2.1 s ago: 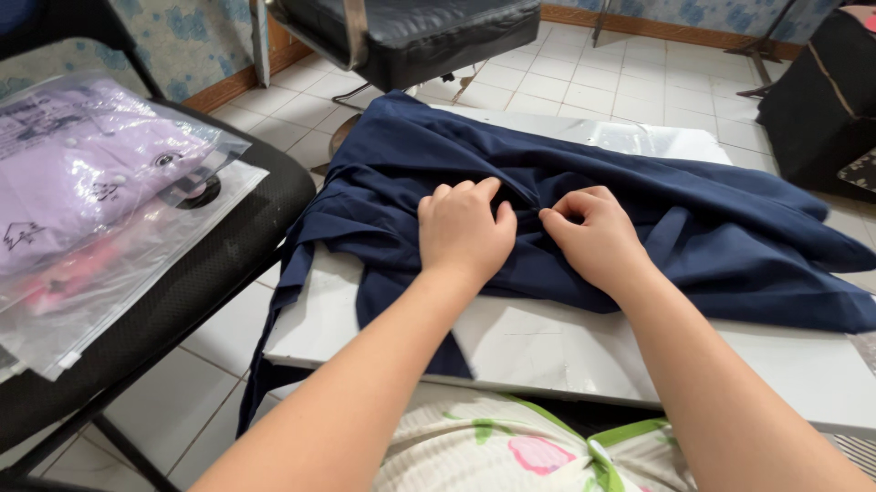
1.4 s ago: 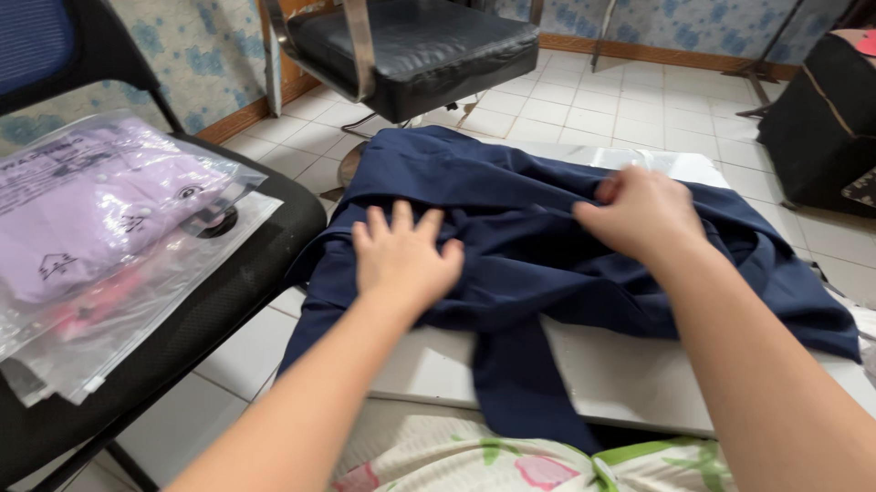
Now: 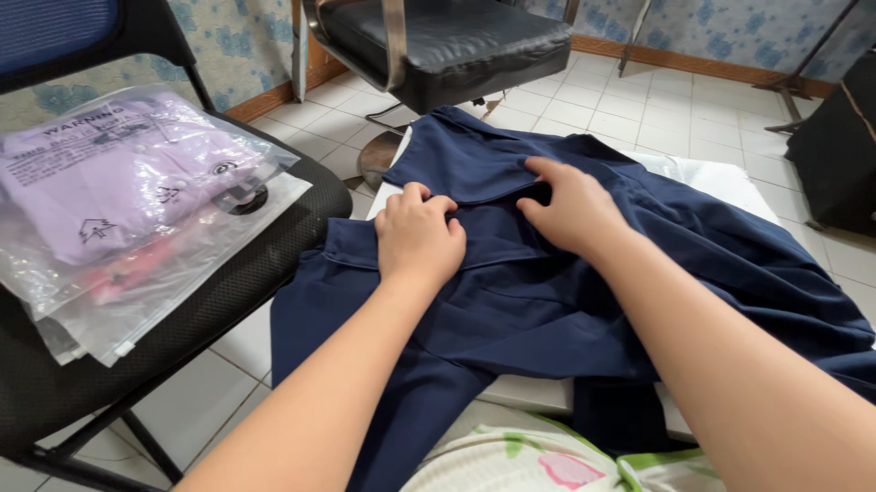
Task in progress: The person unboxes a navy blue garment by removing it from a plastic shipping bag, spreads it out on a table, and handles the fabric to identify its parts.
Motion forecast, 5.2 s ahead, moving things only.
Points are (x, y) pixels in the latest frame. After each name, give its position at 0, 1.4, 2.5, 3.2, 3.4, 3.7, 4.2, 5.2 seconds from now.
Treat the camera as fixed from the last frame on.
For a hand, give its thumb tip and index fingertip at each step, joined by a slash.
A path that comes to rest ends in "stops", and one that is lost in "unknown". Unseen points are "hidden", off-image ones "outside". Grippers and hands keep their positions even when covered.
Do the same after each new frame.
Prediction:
navy blue garment: (547, 273) (553, 294) (555, 294) (551, 306) (547, 305) (543, 316) (556, 303) (545, 298)
left hand: (453, 222)/(452, 211) (458, 228)/(454, 162) (459, 172)/(481, 190) (416, 192)/(434, 184) (422, 197)/(448, 189) (428, 175)/(463, 172) (408, 168)/(427, 175) (387, 147)/(385, 145)
right hand: (523, 204)/(530, 161) (559, 176)/(545, 177) (560, 162)/(558, 179) (525, 222)/(514, 216) (508, 211)/(491, 223) (530, 150)/(463, 190) (618, 192)/(610, 207) (560, 191)/(547, 190)

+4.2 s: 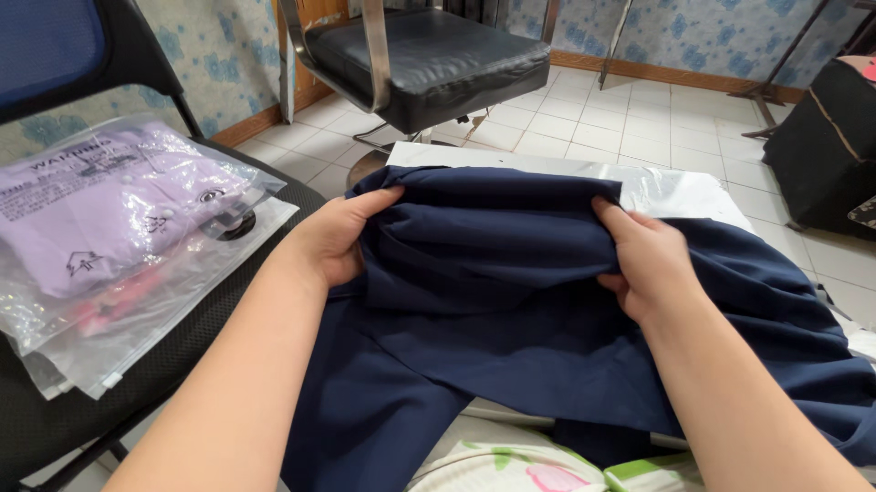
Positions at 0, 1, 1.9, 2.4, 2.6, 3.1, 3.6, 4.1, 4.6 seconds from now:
navy blue garment: (547, 314) (536, 311) (542, 305) (577, 305) (589, 311) (551, 316) (586, 312) (563, 309) (550, 298)
left hand: (396, 188)/(416, 194) (375, 169)/(374, 167) (374, 179)/(391, 189) (418, 194)/(427, 189) (437, 206)/(451, 198) (394, 227)/(414, 200) (371, 231)/(400, 210) (457, 168)/(451, 171) (475, 261)/(453, 214)
right hand: (602, 204)/(596, 218) (544, 205)/(533, 204) (554, 208)/(551, 199) (471, 259)/(484, 259) (470, 274)/(503, 247) (552, 191)/(556, 194) (499, 265)/(500, 263) (648, 263)/(695, 226) (639, 262)/(656, 229)

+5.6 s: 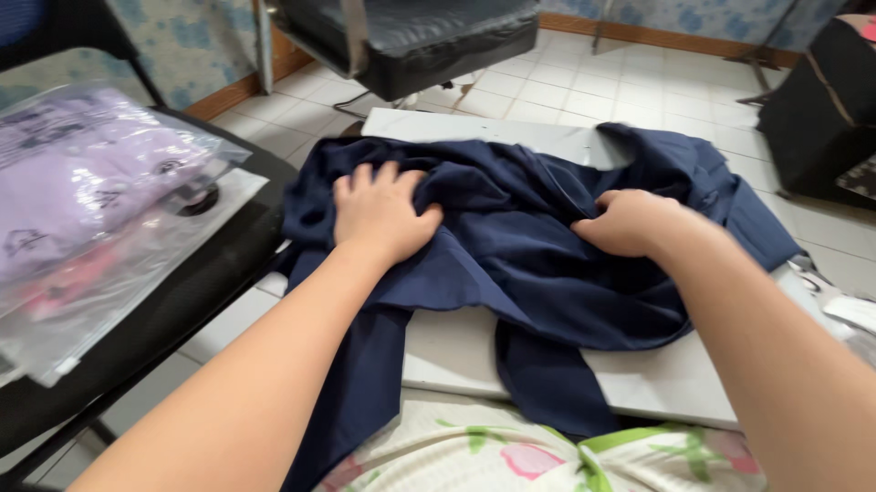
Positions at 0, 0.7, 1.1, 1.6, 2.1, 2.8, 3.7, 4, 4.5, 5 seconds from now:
navy blue garment: (527, 253) (550, 260) (561, 248) (560, 261) (549, 273) (520, 266) (563, 261) (577, 268) (569, 264) (578, 271)
left hand: (435, 211)/(416, 173) (495, 236)/(470, 188) (425, 159)/(398, 176) (460, 189)/(433, 166) (418, 152)/(410, 142) (352, 115)/(379, 124) (413, 119)/(424, 131) (456, 181)/(442, 189) (400, 114)/(435, 123) (422, 149)/(445, 152)
right hand: (575, 219)/(597, 197) (584, 193)/(595, 173) (623, 219)/(648, 223) (560, 134)/(599, 130) (485, 147)/(506, 125) (445, 170)/(447, 176) (554, 98)/(534, 112) (546, 98)/(517, 117) (524, 175)/(509, 176) (536, 157)/(520, 168)

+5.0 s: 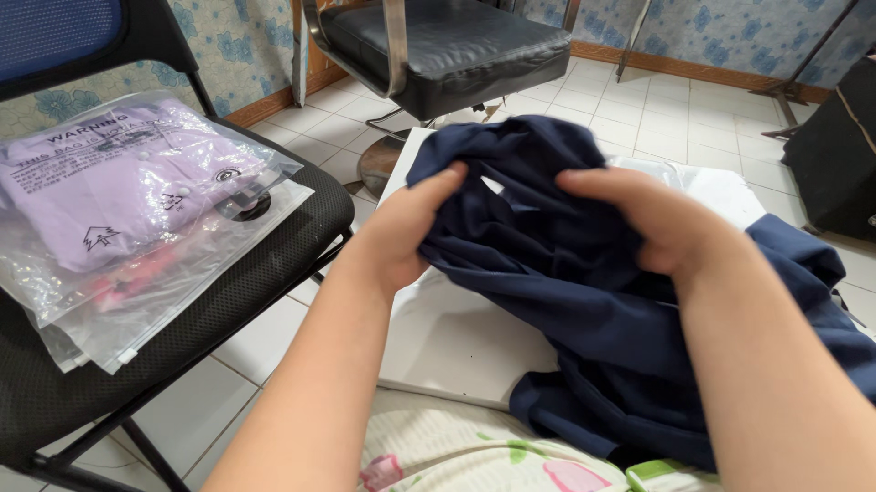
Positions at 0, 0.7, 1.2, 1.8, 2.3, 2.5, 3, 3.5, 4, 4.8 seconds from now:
navy blue garment: (609, 294) (614, 301) (603, 274) (630, 274) (640, 271) (640, 271) (635, 270) (626, 268) (605, 262) (511, 249)
left hand: (463, 169)/(482, 173) (474, 151)/(523, 182) (400, 197)/(358, 199) (426, 154)/(437, 167) (454, 179)/(416, 180) (429, 204)/(427, 169) (439, 188)/(421, 196) (366, 182)/(384, 192) (327, 204)/(334, 168) (414, 192)/(448, 109)
right hand: (572, 181)/(553, 191) (548, 150)/(493, 197) (630, 156)/(608, 160) (422, 223)/(420, 195) (490, 199)/(506, 210) (503, 201)/(530, 215) (538, 191)/(536, 176) (446, 211)/(441, 193) (656, 292)/(730, 257) (474, 301)/(441, 258)

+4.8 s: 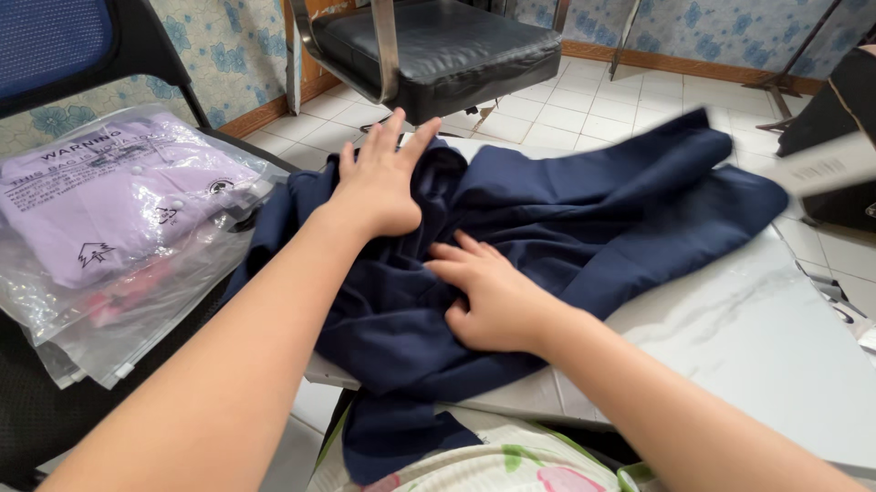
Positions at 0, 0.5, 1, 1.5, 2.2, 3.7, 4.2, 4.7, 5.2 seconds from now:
navy blue garment: (500, 253) (505, 244) (500, 298) (524, 294) (524, 293) (517, 297) (527, 298) (527, 280) (520, 283)
left hand: (401, 200)/(432, 116) (404, 225)/(379, 207) (493, 216)/(462, 151) (480, 180)/(460, 177) (444, 196)/(445, 182) (504, 177)/(505, 173) (497, 193)/(502, 175) (477, 129)/(504, 135) (463, 121)/(492, 139)
right hand: (463, 305)/(429, 264) (579, 240)/(554, 209) (521, 233)/(533, 196) (557, 220)/(562, 167) (544, 208)/(566, 220) (549, 209)/(555, 180) (569, 202)/(563, 207) (564, 142)/(572, 129) (534, 210)/(518, 216)

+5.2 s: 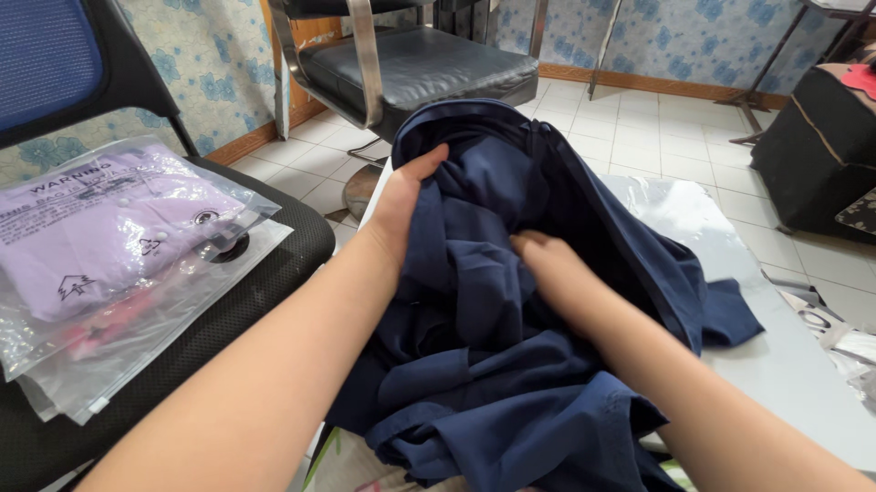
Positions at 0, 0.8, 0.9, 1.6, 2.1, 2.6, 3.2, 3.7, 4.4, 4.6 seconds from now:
navy blue garment: (506, 301) (486, 299) (487, 300) (498, 312) (498, 293) (491, 301) (483, 307) (490, 297) (472, 300) (469, 283)
left hand: (444, 146)/(473, 162) (387, 168)/(398, 180) (382, 178)/(374, 176) (533, 190)/(530, 163) (316, 150)/(349, 140) (306, 138)/(296, 111) (511, 181)/(483, 198) (426, 138)/(440, 159) (463, 209)/(454, 185) (429, 175)/(427, 177)
right hand: (517, 229)/(502, 234) (643, 213)/(638, 214) (651, 221)/(643, 227) (561, 165)/(538, 197) (668, 205)/(658, 192) (565, 205)/(613, 153) (581, 136)/(534, 155) (612, 174)/(597, 186) (469, 349)/(495, 242) (540, 303)/(536, 228)

